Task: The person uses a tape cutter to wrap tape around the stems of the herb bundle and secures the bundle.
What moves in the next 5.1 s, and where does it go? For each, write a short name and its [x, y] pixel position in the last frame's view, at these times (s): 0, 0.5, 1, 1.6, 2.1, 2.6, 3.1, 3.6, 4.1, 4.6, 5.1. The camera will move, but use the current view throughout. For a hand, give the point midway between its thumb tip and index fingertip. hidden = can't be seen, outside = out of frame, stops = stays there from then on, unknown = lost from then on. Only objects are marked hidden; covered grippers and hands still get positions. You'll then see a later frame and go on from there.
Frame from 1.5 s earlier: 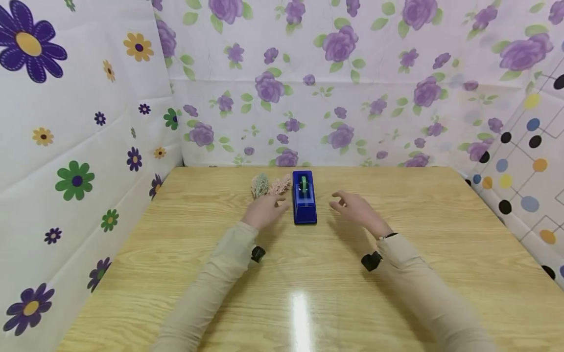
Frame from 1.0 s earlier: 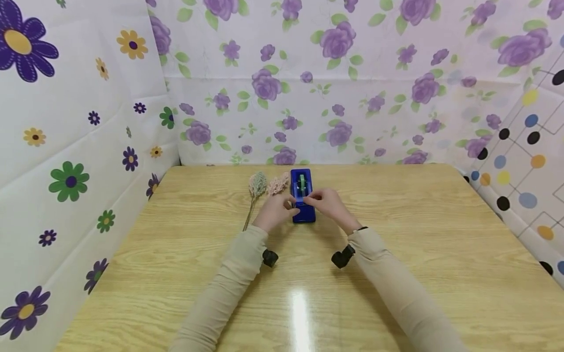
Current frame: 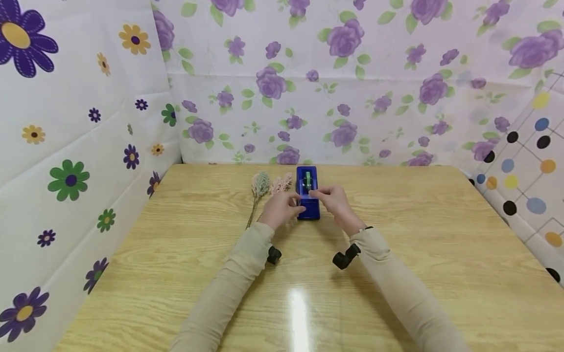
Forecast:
pink and green herb bundle: [260, 198] [260, 198] [260, 198] [260, 198] [260, 198] [260, 198] [274, 210] [285, 214] [284, 218] [288, 225] [300, 229]
left hand: [301, 203] [302, 198] [303, 196] [282, 193] [250, 203] [253, 205] [261, 219] [269, 220] [278, 222] [284, 229] [298, 234]
right hand: [306, 193] [308, 218] [311, 240] [309, 239] [309, 238] [312, 235] [313, 235] [318, 230] [330, 218] [333, 211] [333, 208]

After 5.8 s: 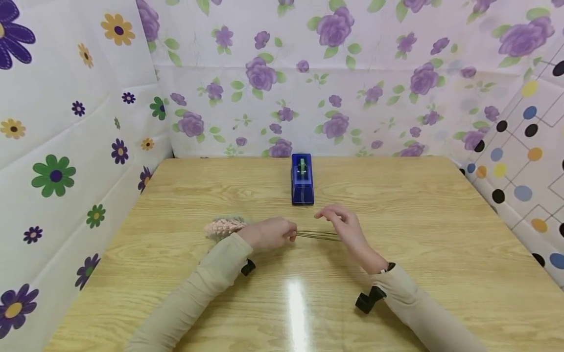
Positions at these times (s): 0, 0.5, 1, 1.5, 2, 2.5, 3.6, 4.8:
left hand: [290, 236] [291, 230] [293, 226] [293, 226] [291, 229] [294, 229] [297, 228] [299, 226]
right hand: [316, 210] [313, 216] [310, 224] [311, 223] [313, 222] [311, 224] [313, 224] [321, 221]

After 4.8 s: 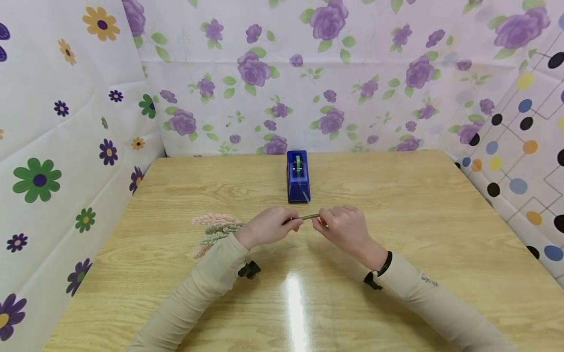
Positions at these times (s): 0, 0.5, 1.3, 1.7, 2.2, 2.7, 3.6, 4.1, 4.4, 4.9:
left hand: [295, 225] [291, 227] [291, 223] [289, 223] [286, 224] stops

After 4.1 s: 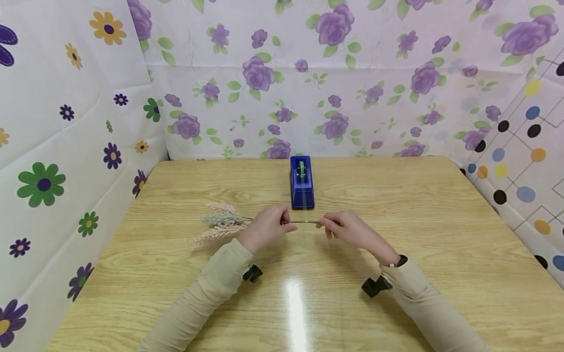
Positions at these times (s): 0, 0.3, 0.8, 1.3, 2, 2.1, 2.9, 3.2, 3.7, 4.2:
left hand: [289, 223] [292, 222] [291, 225] [293, 220] [293, 219] [294, 219] [296, 214] [296, 210] [296, 213] [296, 217]
right hand: [315, 224] [318, 221] [317, 221] [318, 216] [319, 215] [319, 215] [320, 210] [320, 209] [319, 212] [318, 215]

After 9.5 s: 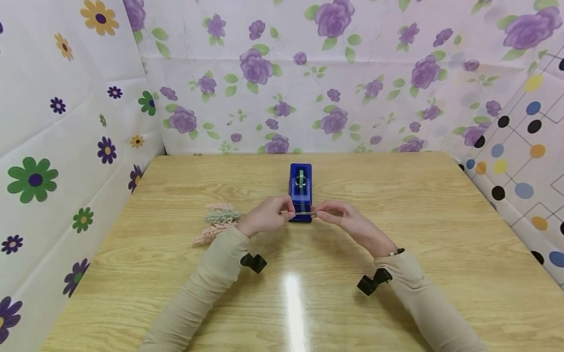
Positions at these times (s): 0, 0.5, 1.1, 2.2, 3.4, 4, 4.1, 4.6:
pink and green herb bundle: [264, 218] [264, 216] [267, 214] stops
right hand: [311, 212] [312, 206] [315, 202] [316, 205] [313, 200] stops

